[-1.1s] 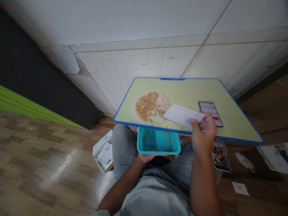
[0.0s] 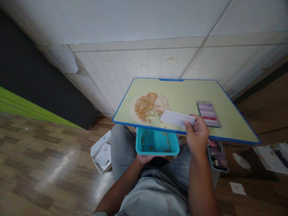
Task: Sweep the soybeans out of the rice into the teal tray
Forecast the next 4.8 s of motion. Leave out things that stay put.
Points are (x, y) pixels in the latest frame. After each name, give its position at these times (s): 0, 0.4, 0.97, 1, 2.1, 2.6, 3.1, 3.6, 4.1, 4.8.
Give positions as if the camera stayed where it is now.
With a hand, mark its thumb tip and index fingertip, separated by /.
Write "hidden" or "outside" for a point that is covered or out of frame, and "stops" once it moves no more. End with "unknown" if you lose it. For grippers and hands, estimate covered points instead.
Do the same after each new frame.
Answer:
white plastic card: (177, 119) (173, 120) (172, 121) (170, 122) (174, 114) (173, 117) (171, 121) (168, 120) (166, 119) (162, 115)
right hand: (184, 121)/(186, 118) (181, 121)/(182, 119) (180, 122)/(182, 120) (178, 122)/(180, 120) (181, 117)/(183, 115) (179, 118)/(181, 116) (178, 121)/(180, 119) (175, 121)/(178, 118) (173, 121)/(175, 118) (168, 119)/(169, 115)

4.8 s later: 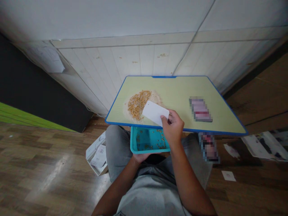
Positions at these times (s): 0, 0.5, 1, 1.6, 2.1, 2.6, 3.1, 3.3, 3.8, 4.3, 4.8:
white plastic card: (155, 113) (164, 111) (166, 111) (163, 112) (163, 116) (166, 116) (161, 117) (165, 114) (166, 111) (163, 113) (161, 116)
right hand: (161, 116)/(162, 112) (170, 114)/(172, 110) (172, 113)/(173, 110) (169, 114)/(171, 111) (170, 115)/(171, 113) (172, 116)/(174, 114) (168, 117)/(169, 114) (171, 115)/(173, 112) (172, 112)/(174, 110) (170, 113)/(172, 111) (168, 116)/(170, 113)

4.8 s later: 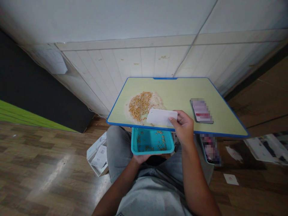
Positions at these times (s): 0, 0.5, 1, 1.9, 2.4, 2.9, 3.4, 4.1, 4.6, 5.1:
white plastic card: (162, 118) (159, 119) (160, 118) (166, 114) (166, 113) (163, 115) (162, 117) (163, 118) (162, 120) (155, 120)
right hand: (168, 117)/(170, 114) (166, 119)/(168, 116) (167, 119)/(168, 116) (173, 117)/(174, 114) (172, 117)/(174, 114) (169, 118)/(171, 115) (169, 118)/(170, 115) (169, 118)/(171, 116) (169, 119)/(170, 117) (162, 120)/(162, 118)

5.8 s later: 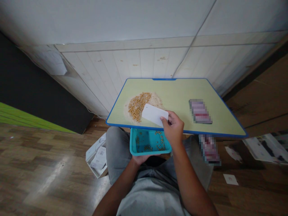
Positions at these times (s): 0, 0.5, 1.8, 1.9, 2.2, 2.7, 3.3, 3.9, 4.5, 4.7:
white plastic card: (155, 115) (159, 106) (155, 115) (156, 116) (157, 118) (161, 116) (152, 115) (155, 109) (152, 110) (152, 110)
right hand: (161, 117)/(161, 114) (164, 110)/(164, 107) (161, 115)/(162, 113) (162, 116)/(163, 113) (163, 117)/(164, 115) (167, 117)/(169, 114) (157, 117)/(159, 114) (160, 112)/(161, 108) (157, 113)/(158, 109) (157, 113)/(158, 109)

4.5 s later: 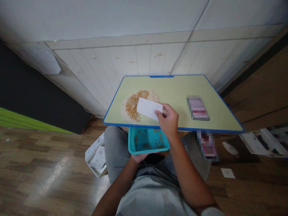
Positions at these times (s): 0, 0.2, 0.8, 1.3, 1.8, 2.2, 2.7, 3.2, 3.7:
right hand: (155, 111)/(156, 107) (155, 111)/(156, 107) (155, 111)/(156, 107) (156, 110)/(158, 107) (158, 110)/(162, 107) (157, 111)/(161, 102) (157, 112)/(158, 100) stops

